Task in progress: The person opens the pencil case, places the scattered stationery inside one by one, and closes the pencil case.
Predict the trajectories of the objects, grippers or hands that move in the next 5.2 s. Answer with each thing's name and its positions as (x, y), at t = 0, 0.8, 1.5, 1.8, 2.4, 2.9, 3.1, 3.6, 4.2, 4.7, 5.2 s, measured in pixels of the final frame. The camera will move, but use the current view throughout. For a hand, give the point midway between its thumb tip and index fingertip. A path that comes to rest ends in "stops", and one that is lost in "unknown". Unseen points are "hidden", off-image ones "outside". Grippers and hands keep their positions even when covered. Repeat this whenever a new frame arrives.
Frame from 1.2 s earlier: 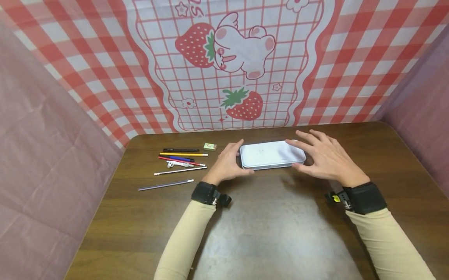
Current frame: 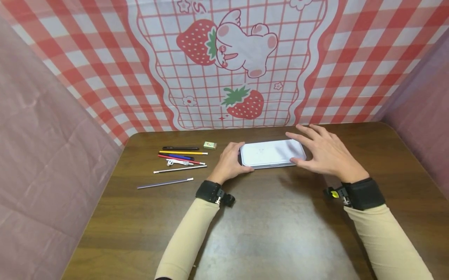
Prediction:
right hand: (293, 147) (281, 152) (273, 154) (274, 154) (272, 154) stops

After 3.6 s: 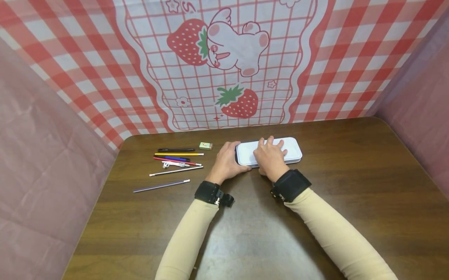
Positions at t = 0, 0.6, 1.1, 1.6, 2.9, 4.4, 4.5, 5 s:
right hand: (265, 156) (265, 152) (265, 156) (266, 155) (271, 151) (272, 130) (272, 129) (269, 126)

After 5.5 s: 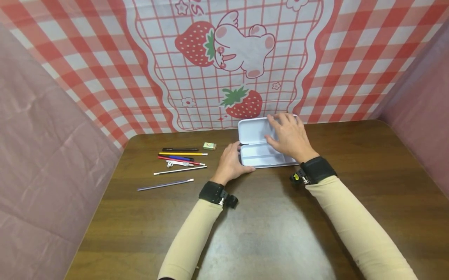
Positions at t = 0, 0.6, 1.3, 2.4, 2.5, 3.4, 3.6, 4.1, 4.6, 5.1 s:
right hand: (271, 127) (267, 132) (267, 132) (290, 127) (292, 126) (302, 122) (303, 125) (303, 130) (301, 134) (300, 140)

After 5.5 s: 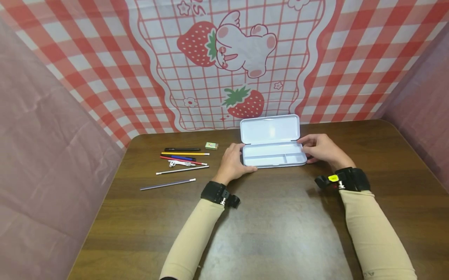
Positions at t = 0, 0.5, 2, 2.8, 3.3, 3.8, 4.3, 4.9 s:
left hand: (254, 156) (254, 156) (254, 155) (253, 151) (244, 144) (231, 142) (209, 143) (192, 147)

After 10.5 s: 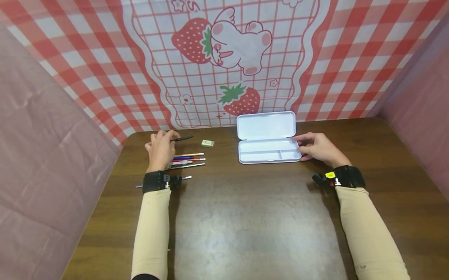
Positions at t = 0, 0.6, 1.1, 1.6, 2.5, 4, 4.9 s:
black pen: (178, 139) (188, 139) (199, 141) (210, 140) (233, 144) (262, 149) (262, 147)
left hand: (181, 140) (190, 140) (203, 141) (213, 140) (234, 142) (260, 148) (263, 146)

